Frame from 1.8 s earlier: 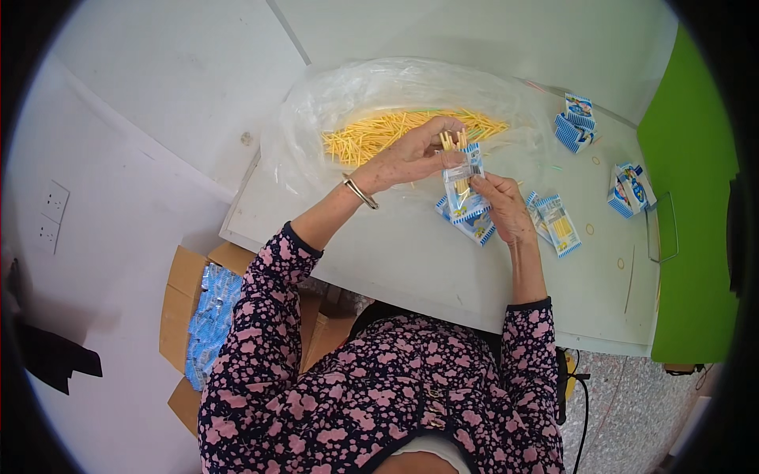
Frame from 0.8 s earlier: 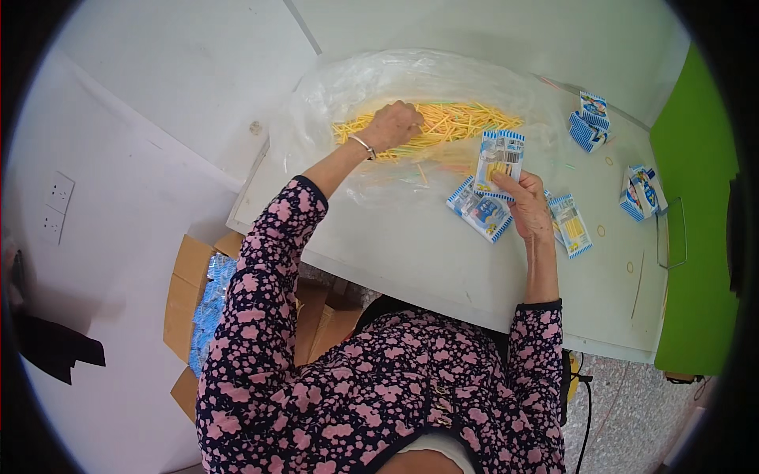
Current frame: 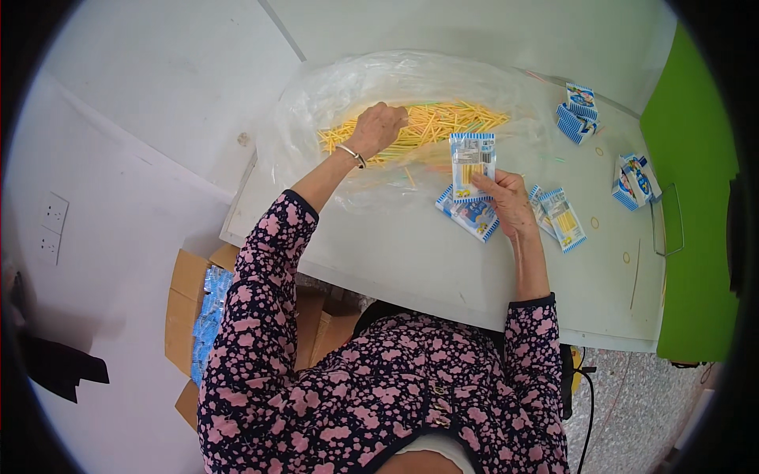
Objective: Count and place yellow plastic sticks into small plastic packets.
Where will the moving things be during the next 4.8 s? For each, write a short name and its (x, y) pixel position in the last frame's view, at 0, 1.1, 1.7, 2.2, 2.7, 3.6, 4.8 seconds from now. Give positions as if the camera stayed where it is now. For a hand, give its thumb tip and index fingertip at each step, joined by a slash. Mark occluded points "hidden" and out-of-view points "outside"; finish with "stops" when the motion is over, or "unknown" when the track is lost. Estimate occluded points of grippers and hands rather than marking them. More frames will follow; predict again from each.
blue and white plastic packet: (473, 167) (460, 181) (456, 182) (459, 182) (462, 180) (470, 177) hidden
bunch of yellow sticks: (471, 175) (459, 188) (454, 191) (456, 189) (458, 189) hidden hidden
a few yellow sticks: hidden (457, 106) (449, 120) (447, 133) (465, 143) hidden hidden
left hand: (404, 120)/(401, 120) (462, 117)/(457, 81) (456, 124)/(443, 94) (451, 137)/(454, 129) (454, 132)/(458, 110) (470, 162)/(482, 139) (452, 192)/(450, 176)
right hand: (474, 178)/(467, 176) (465, 187)/(456, 190) (462, 190)/(453, 191) (463, 189)/(455, 189) (465, 187)/(455, 186) (474, 178)/(462, 180) (539, 207)/(553, 182)

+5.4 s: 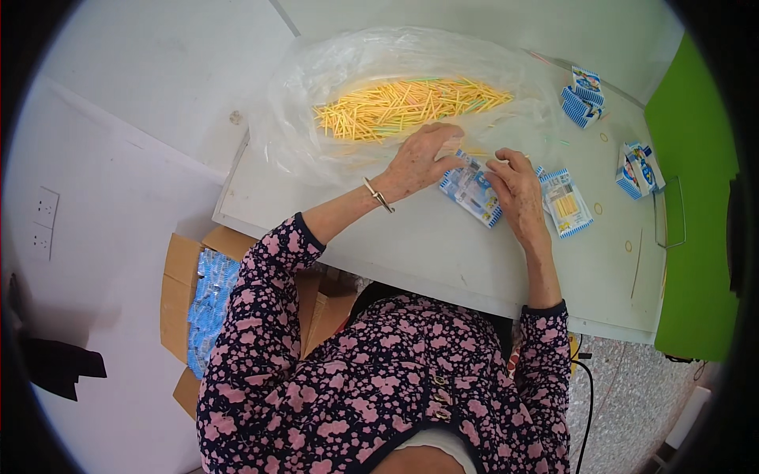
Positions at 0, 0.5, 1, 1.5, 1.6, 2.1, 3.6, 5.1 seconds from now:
blue and white plastic packet: (472, 187) (465, 177) (451, 183) (472, 166) (472, 167) (473, 165) (456, 94) (452, 154)
bunch of yellow sticks: hidden hidden hidden hidden hidden hidden (415, 94) (414, 77)
left hand: (461, 160)/(459, 139) (461, 161)/(461, 159) (440, 162)/(448, 155) (403, 123)/(401, 104) (406, 118)/(404, 104) (405, 102)/(404, 95) (431, 89)/(430, 87) (409, 50)/(426, 63)
right hand: (491, 173)/(492, 168) (475, 170)/(476, 173) (462, 177)/(468, 188) (480, 167)/(485, 184) (481, 167)/(486, 184) (483, 163)/(485, 182) (454, 97)/(439, 88) (462, 154)/(459, 169)

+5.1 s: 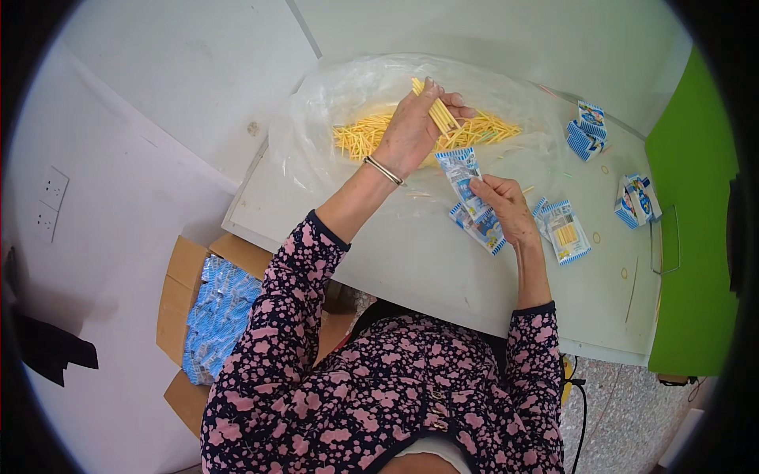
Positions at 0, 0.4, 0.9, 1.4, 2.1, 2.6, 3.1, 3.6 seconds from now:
blue and white plastic packet: (465, 182) (475, 190) (473, 198) (477, 193) (489, 185) (530, 166) (503, 176) (494, 177)
bunch of yellow sticks: (435, 108) (451, 132) (460, 147) (473, 193) (487, 189) (526, 171) (499, 183) (489, 185)
left hand: (432, 82)/(447, 95) (455, 109)/(476, 135) (475, 142)/(486, 155) (471, 182)/(478, 153) (479, 169)/(489, 149) (451, 237)/(463, 233) (399, 122)/(407, 115) (402, 115)/(401, 110)
right hand: (474, 183)/(470, 197) (481, 190)/(472, 199) (477, 194)/(470, 206) (485, 187)/(471, 189) (491, 191)/(480, 184) (524, 177)/(517, 164) (496, 186)/(489, 175) (487, 188)/(481, 178)

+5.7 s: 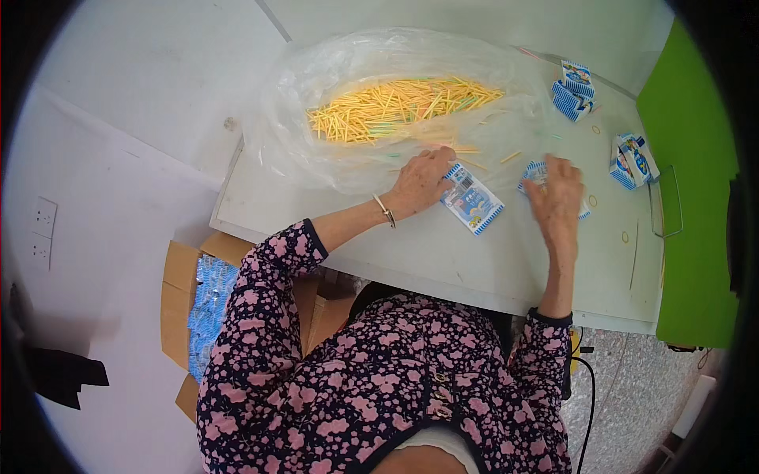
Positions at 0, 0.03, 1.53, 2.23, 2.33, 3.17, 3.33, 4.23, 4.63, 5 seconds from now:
blue and white plastic packet: (472, 199) (472, 199) (444, 183) (440, 193) (441, 194) (464, 109) (447, 66) (398, 54) (430, 108) (438, 130)
bunch of yellow sticks: hidden hidden hidden hidden hidden (380, 85) (392, 103) (393, 94) (376, 74) (391, 62)
left hand: (451, 182)/(451, 159) (450, 181)/(450, 158) (423, 138)/(423, 130) (384, 115)/(384, 107) (382, 113)/(382, 105) (387, 85)/(393, 94) (398, 95)/(403, 104) (404, 89)/(405, 91) (381, 61)/(389, 71) (396, 49)/(409, 59)
right hand: (533, 182)/(549, 163) (524, 181)/(540, 160) (456, 175)/(458, 182) (451, 183)/(460, 192) (450, 183)/(459, 191) (476, 110)/(467, 119) (457, 68)/(448, 74) (413, 53)/(410, 65) (444, 101)/(441, 114) (451, 127)/(442, 133)

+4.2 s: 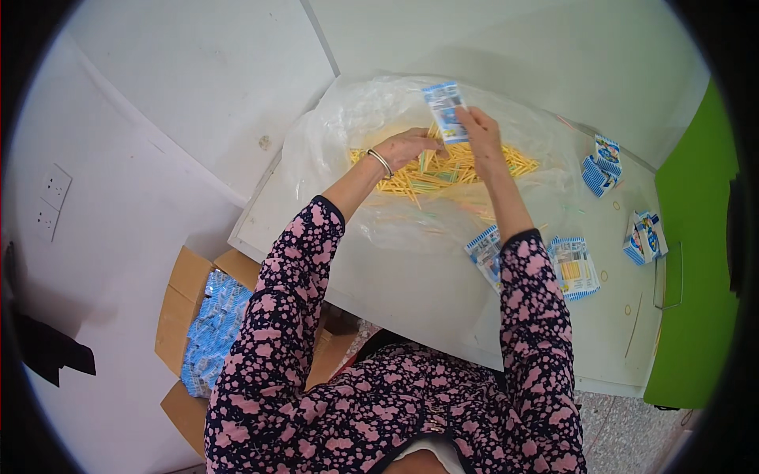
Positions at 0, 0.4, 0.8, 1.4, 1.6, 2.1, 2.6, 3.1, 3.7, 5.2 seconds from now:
blue and white plastic packet: (448, 113) (470, 173) (474, 195) (475, 207) (475, 212) (481, 210) (482, 213) (484, 215) (475, 220) (480, 211)
bunch of yellow sticks: (431, 147) (420, 126) (442, 121) (456, 149) (458, 150) (465, 156) (465, 164) (465, 180) (443, 164) (485, 219)
left hand: (442, 145)/(443, 146) (427, 114)/(433, 125) (449, 109)/(459, 121) (465, 145)/(479, 163) (469, 140)/(486, 160) (481, 153)/(492, 167) (478, 160)/(491, 160) (481, 187)/(489, 186) (450, 146)/(466, 159) (473, 176)/(473, 172)
right hand: (459, 111)/(454, 123) (482, 167)/(477, 178) (486, 193)/(475, 197) (488, 206)/(476, 206) (487, 208)/(476, 210) (492, 211)/(480, 210) (495, 209)/(482, 209) (493, 212)/(479, 213) (488, 215)/(476, 221) (493, 203)/(482, 193)

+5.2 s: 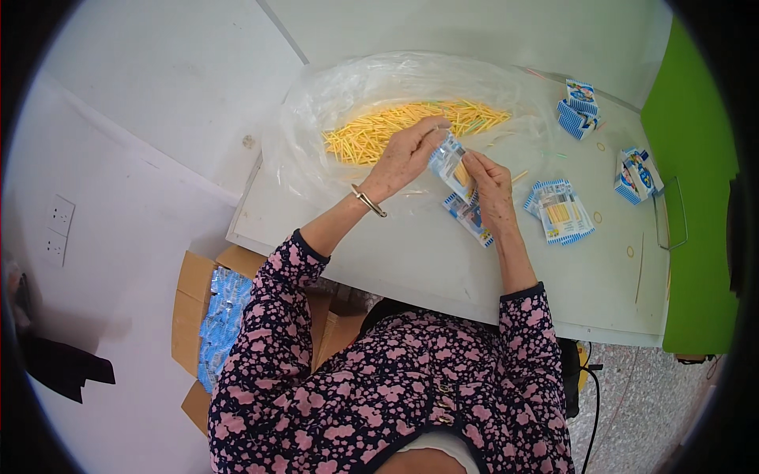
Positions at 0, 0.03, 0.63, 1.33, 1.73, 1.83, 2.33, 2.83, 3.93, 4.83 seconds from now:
blue and white plastic packet: (455, 167) (456, 166) (455, 161) (457, 169) (468, 165) (480, 159) (469, 162) (463, 172) (551, 207) (554, 203)
blue and white plastic packet: (470, 219) (470, 219) (470, 219) (470, 219) (470, 219) (470, 219) (470, 219) (470, 219) (480, 213) (482, 182)
bunch of yellow sticks: (461, 174) (463, 173) (457, 170) (455, 178) (471, 171) (483, 165) (471, 170) (467, 178) hidden hidden
left hand: (440, 133)/(442, 131) (438, 131)/(441, 131) (449, 149)/(449, 140) (462, 160)/(466, 132) (457, 142)/(462, 122) (423, 129)/(429, 116) (380, 153)/(381, 152) (396, 111)/(396, 111) (467, 199)/(465, 186) (466, 176)/(464, 161)
right hand: (466, 158)/(456, 151) (468, 157)/(458, 150) (472, 157)/(461, 145) (454, 176)/(450, 176) (464, 176)/(459, 180) (475, 169)/(468, 173) (467, 170)/(460, 175) (462, 178)/(455, 187) (550, 199)/(555, 199) (492, 182)/(495, 173)

